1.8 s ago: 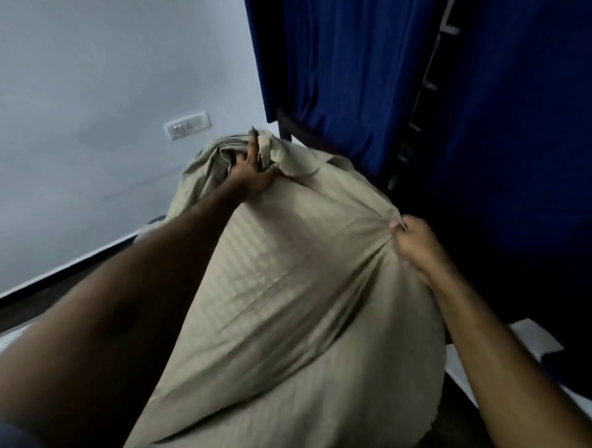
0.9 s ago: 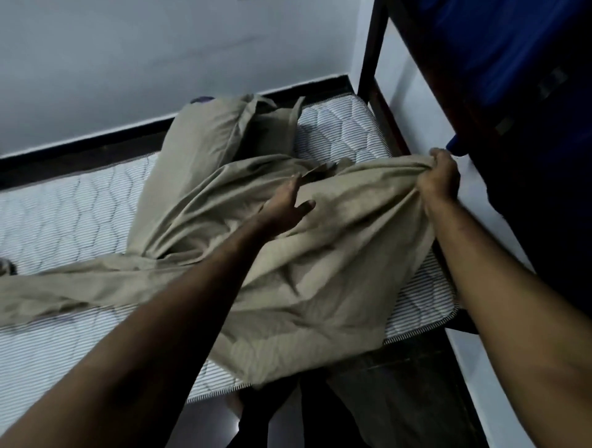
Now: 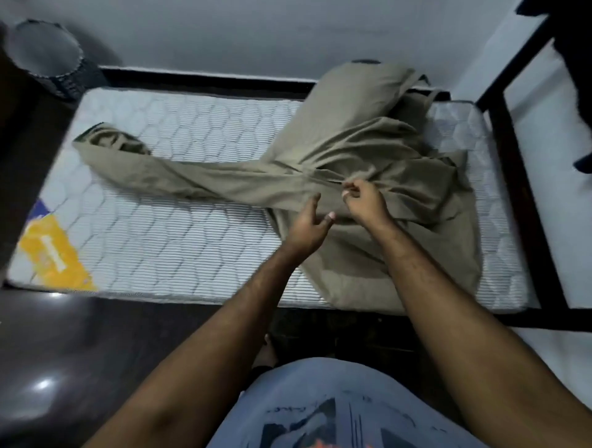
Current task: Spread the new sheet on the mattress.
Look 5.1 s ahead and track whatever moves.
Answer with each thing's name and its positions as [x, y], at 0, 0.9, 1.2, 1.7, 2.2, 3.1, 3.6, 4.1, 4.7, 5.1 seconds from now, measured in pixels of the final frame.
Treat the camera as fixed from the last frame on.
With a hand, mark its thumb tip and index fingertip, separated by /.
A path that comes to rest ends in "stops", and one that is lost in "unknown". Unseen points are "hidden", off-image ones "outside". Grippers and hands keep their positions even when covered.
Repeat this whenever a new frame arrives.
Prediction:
khaki bed sheet: [342, 176] [342, 176] [342, 176] [322, 203] [304, 206] [233, 200] [183, 173] [169, 157] [116, 183] [136, 176]
left hand: [336, 214]/[318, 194] [146, 197]/[138, 189] [154, 175]/[153, 172] [153, 183]/[153, 180] [155, 188]/[161, 194] [64, 109]/[93, 151] outside outside outside outside
right hand: [345, 194]/[343, 188] [169, 184]/[169, 181] [183, 173]/[185, 171] [186, 185]/[191, 187] [158, 175]/[167, 182] [91, 92]/[83, 93] [76, 100]/[93, 115] outside outside outside

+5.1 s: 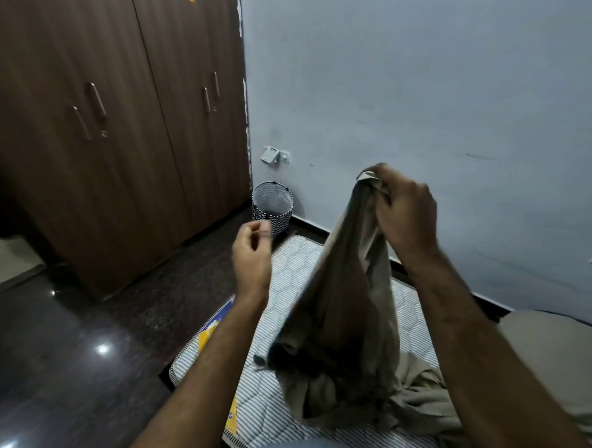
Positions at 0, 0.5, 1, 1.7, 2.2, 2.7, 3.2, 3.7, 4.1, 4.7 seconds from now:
khaki bed sheet: [347, 342] [348, 367] [349, 336] [333, 335] [300, 332] [236, 327] [245, 350] [230, 339] [246, 301] [280, 269]
left hand: [267, 225]/[269, 224] [364, 257]/[344, 237] [310, 228]/[301, 228] [275, 205]/[283, 224] unknown
right hand: [376, 187]/[370, 170] [383, 150]/[370, 149] [383, 159]/[400, 128] [337, 215]/[341, 216] [314, 264]/[305, 225] [325, 220]/[322, 204] [293, 238]/[292, 237] [248, 271]/[250, 251] [264, 219]/[264, 229] [291, 231]/[284, 227]

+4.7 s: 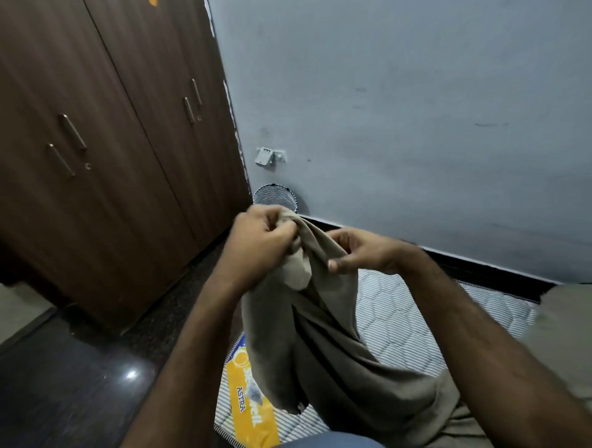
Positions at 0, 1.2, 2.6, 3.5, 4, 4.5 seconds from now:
khaki bed sheet: [333, 351] [374, 318] [387, 314] [400, 354] [445, 363] [453, 366]
left hand: [287, 228]/[295, 240] [309, 287]/[280, 297] [313, 214]/[319, 209] [355, 220]/[348, 207] unknown
right hand: [321, 268]/[310, 259] [427, 215]/[444, 192] [412, 230]/[395, 232] [401, 294]/[414, 296] [467, 161]/[445, 157] [425, 266]/[429, 251]

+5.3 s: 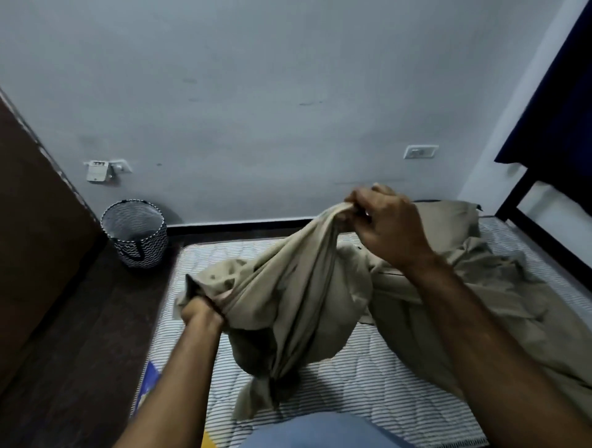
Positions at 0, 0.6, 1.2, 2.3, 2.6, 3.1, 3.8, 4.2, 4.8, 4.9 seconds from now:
khaki bed sheet: [333, 296] [350, 303] [326, 299] [349, 324] [371, 299] [380, 320] [325, 289] [280, 349] [240, 374] [228, 395]
left hand: [203, 286]/[211, 281] [324, 244]/[326, 238] [263, 205]/[278, 209] [261, 184]/[281, 186] [277, 178]/[300, 177] [343, 219]/[350, 228] [178, 237]/[179, 231] [181, 220]/[192, 229] [131, 280]/[146, 286] [142, 282]/[150, 293]
right hand: [344, 211]/[348, 205] [276, 179]/[299, 177] [336, 261]/[354, 269] [327, 283]/[351, 241] [386, 310]/[411, 300] [384, 223]/[395, 216] [346, 136]/[329, 138] [237, 264]/[207, 235] [210, 237]/[202, 197] [148, 309]/[123, 249]

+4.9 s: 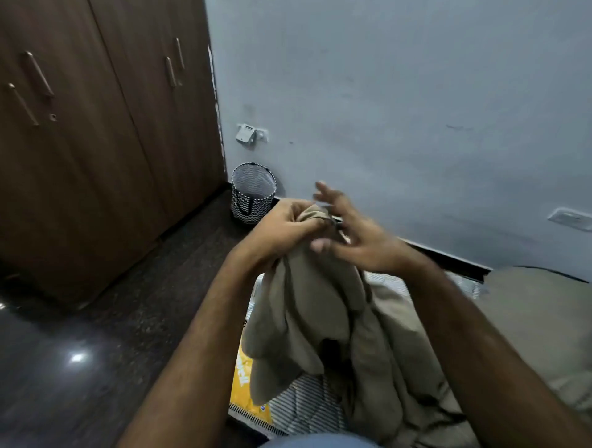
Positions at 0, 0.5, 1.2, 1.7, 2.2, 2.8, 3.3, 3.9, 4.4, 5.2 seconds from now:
khaki bed sheet: [356, 337] [345, 325] [288, 360] [291, 372] [286, 370] [290, 330] [287, 281] [329, 297] [337, 298] [355, 295]
left hand: [323, 224]/[325, 234] [290, 237]/[289, 227] [212, 254]/[203, 249] [200, 220]/[245, 243] [222, 202]/[231, 192] [208, 148]/[226, 151] [172, 148]/[191, 156] [287, 186]/[296, 181] [303, 172]/[298, 179] [331, 202]/[324, 193]
right hand: [319, 245]/[318, 194] [358, 181]/[364, 190] [243, 247]/[246, 247] [203, 313]/[199, 314] [235, 310]/[222, 294] [228, 272]/[219, 265] [321, 155]/[311, 149] [301, 183]/[289, 164] [291, 199]/[277, 181] [303, 189]/[309, 193]

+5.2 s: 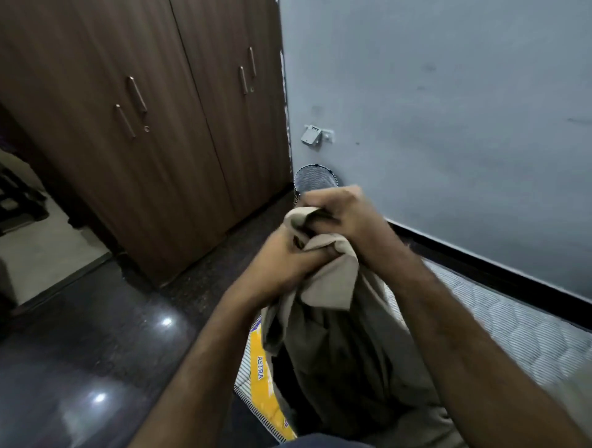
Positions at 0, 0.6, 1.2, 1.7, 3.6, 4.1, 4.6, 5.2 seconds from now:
khaki bed sheet: [347, 360] [358, 359] [341, 349] [338, 358] [365, 397] [356, 344] [339, 327] [357, 293]
left hand: [335, 237]/[331, 225] [313, 192]/[330, 201] [304, 185]/[318, 208] [315, 243]/[313, 249] [322, 298]/[326, 282] [326, 259]/[335, 250] [308, 243]/[309, 230] [313, 242]/[318, 244]
right hand: [304, 220]/[305, 227] [339, 254]/[313, 254] [327, 228]/[314, 236] [298, 204]/[298, 207] [394, 282]/[385, 281] [364, 260]/[365, 256] [346, 274]/[343, 277] [387, 217]/[393, 210]

